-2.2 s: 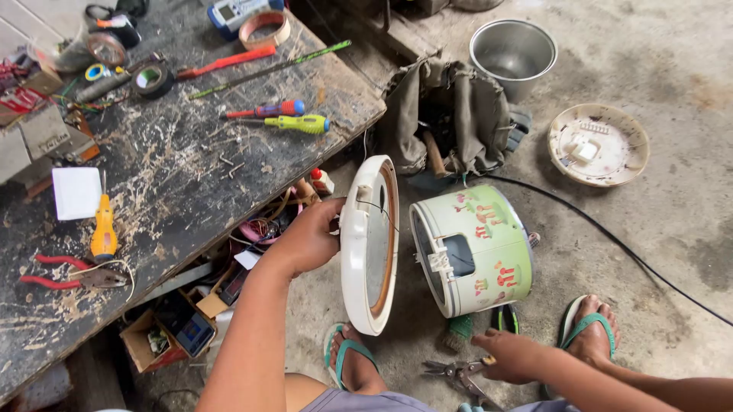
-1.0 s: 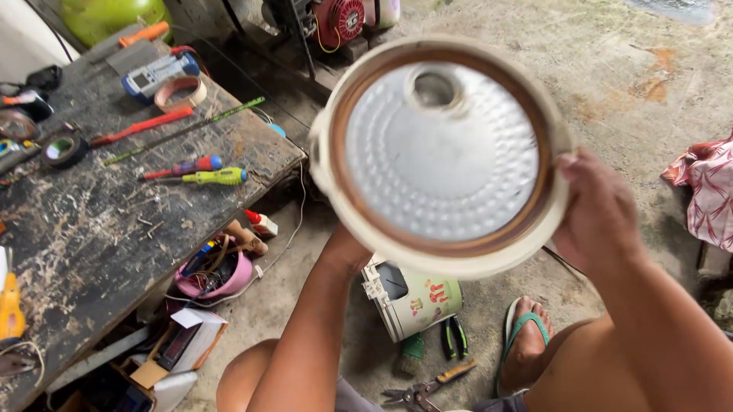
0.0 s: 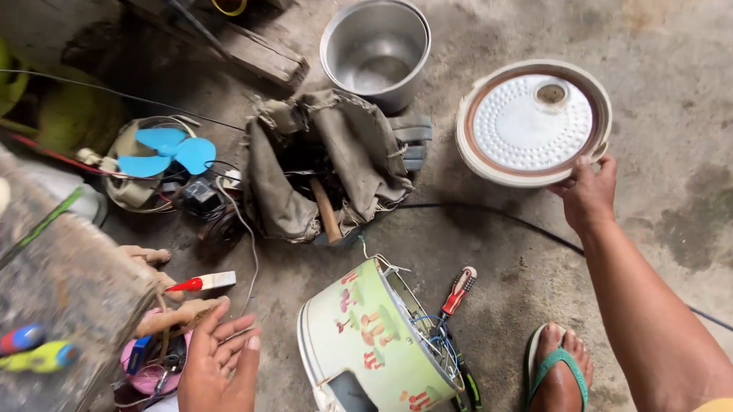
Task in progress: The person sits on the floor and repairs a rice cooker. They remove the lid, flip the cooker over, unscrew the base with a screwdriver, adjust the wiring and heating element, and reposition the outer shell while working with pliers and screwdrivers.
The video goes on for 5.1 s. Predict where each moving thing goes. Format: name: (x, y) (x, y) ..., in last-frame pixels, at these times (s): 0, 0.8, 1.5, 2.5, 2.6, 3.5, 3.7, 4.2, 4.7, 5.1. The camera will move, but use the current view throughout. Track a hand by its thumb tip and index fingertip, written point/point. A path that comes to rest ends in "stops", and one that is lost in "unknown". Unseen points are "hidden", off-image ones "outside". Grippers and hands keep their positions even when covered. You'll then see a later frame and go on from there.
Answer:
rice cooker lid with metal liner: (534, 122) (485, 75) (471, 59) (430, 137) stops
green patterned rice cooker body: (376, 341) (376, 341) (376, 341) (376, 341) (376, 341) (358, 352) (357, 353) (309, 342) (340, 326) (348, 319)
left hand: (253, 342)/(224, 306) (275, 329)/(244, 290) (283, 337)/(253, 293) (256, 404)/(221, 347) outside/(196, 375) outside/(231, 401) outside/(225, 404) (233, 405)/(224, 379) (235, 394)/(226, 373) (297, 376)/(277, 368)
right hand: (580, 158)/(586, 155) (538, 110)/(545, 102) (490, 96)/(508, 92) (524, 294)/(520, 279) (517, 305)/(509, 289) (315, 404)/(331, 373) (328, 385)/(338, 352) (343, 337)/(347, 319) (388, 329)/(394, 322) (388, 338)/(400, 309)

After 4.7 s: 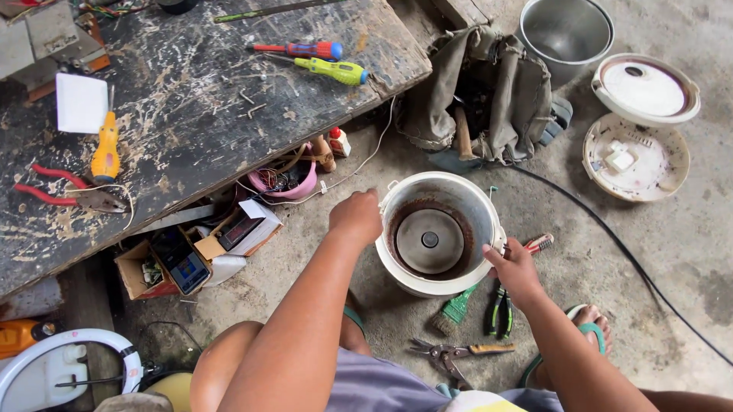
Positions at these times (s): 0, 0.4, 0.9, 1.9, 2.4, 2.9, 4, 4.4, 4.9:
green patterned rice cooker body: (439, 233) (437, 236) (441, 234) (442, 227) (455, 221) (438, 229) (439, 235) (460, 207) (441, 226)
left hand: (376, 217)/(371, 202) (398, 245)/(381, 234) (405, 264)/(385, 249) (397, 268)/(385, 254) (408, 261)/(397, 246) (409, 232)/(402, 230) (389, 238)/(389, 225) (403, 242)/(401, 224) (374, 246)/(388, 245)
right hand: (484, 248)/(488, 249) (489, 251)/(501, 239) (492, 255)/(511, 241) (483, 247)/(497, 227) (476, 244)/(490, 222) (422, 291)/(429, 263) (478, 241)/(486, 241) (459, 233)/(470, 229) (408, 286)/(407, 280)

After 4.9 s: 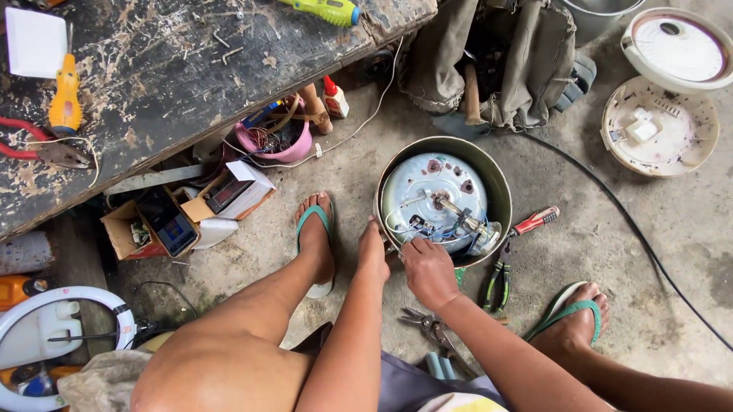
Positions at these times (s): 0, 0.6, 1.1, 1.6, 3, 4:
left hand: (372, 219)/(387, 219) (394, 220)/(377, 209) (405, 208)/(386, 171) (398, 221)/(392, 174) (424, 218)/(417, 184) (420, 214)/(413, 184)
right hand: (408, 260)/(407, 255) (483, 222)/(502, 210) (493, 229)/(490, 221) (493, 257)/(488, 253) (430, 255)/(436, 257) (505, 249)/(507, 250)

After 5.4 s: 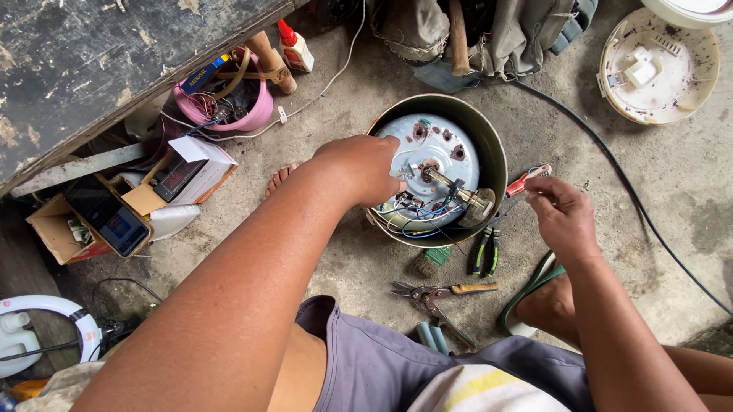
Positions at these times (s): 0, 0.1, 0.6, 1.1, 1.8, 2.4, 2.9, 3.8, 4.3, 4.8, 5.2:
green patterned rice cooker body: (436, 171) (437, 170) (439, 168) (448, 160) (455, 158) (457, 158) (453, 156) (453, 155) stops
screwdriver with red, white and black handle: (526, 180) (526, 180) (526, 180) (526, 180) (526, 180) (526, 180) (526, 180) (526, 180) (552, 159) (538, 223) (503, 267)
left hand: (399, 188)/(390, 148) (397, 188)/(389, 150) (388, 185)/(376, 154) (388, 181)/(375, 159) (391, 181)/(378, 159) (414, 200)/(414, 153) (391, 207)/(386, 185) (393, 217)/(389, 187) (396, 247)/(391, 218) (405, 248)/(396, 228) (393, 246)/(377, 230)
right hand: (529, 194)/(525, 186) (530, 199)/(517, 188) (497, 195)/(493, 189) (523, 153)/(520, 137) (407, 184)/(405, 165) (424, 196)/(414, 174) (543, 188)/(544, 183) (477, 241)/(465, 223) (509, 193)/(514, 176) (543, 234)/(537, 226) (482, 268)/(485, 250)

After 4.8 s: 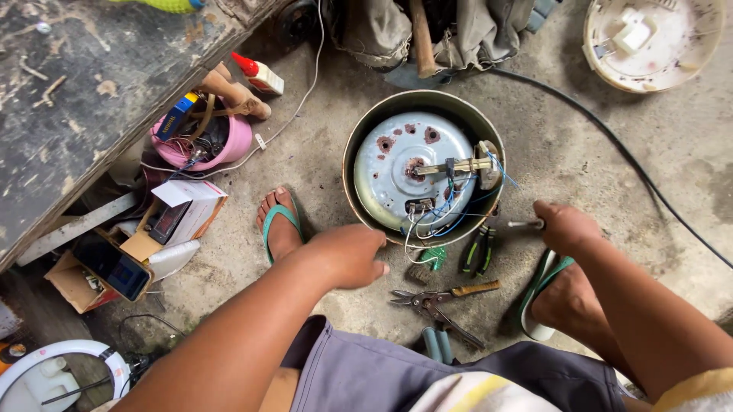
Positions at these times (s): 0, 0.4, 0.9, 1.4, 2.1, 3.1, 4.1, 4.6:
screwdriver with red, white and black handle: (534, 224) (479, 303) (461, 324) (460, 318) (456, 319) (465, 362) (450, 295) (440, 266)
left hand: (385, 272)/(378, 250) (376, 270)/(360, 252) (427, 246)/(427, 239) (396, 268)/(417, 283) (435, 307)/(440, 292) (438, 308)/(433, 293) (346, 240)/(343, 240) (351, 240)/(348, 237)
right hand: (549, 229)/(542, 220) (477, 278)/(479, 259) (461, 281)/(473, 270) (467, 275)/(475, 258) (462, 283)/(468, 265) (438, 295)/(439, 293) (449, 273)/(449, 264) (447, 276)/(445, 265)

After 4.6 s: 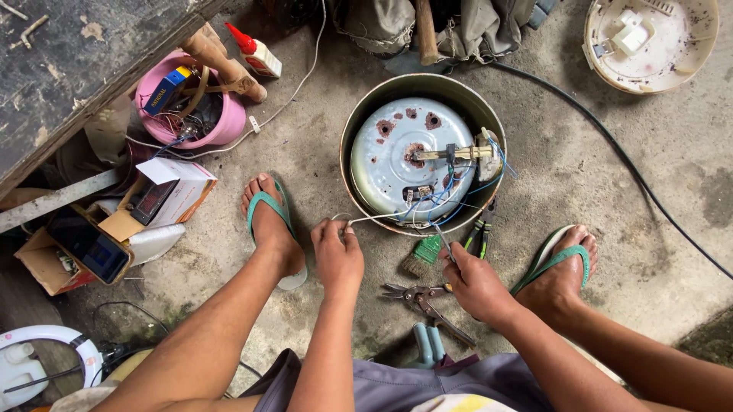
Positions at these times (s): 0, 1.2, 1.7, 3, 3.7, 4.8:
screwdriver with red, white and black handle: (449, 254) (438, 258) (448, 250) (459, 250) (458, 245) (461, 236)
left hand: (349, 229)/(346, 225) (436, 220)/(419, 210) (421, 214)/(418, 210) (416, 200)/(412, 203) (418, 217)/(424, 216) (428, 231)/(413, 228)
right hand: (445, 268)/(444, 257) (440, 270)/(442, 261) (448, 265)/(452, 259) (457, 265)/(455, 256) (459, 259)/(458, 251) (444, 238)/(446, 240)

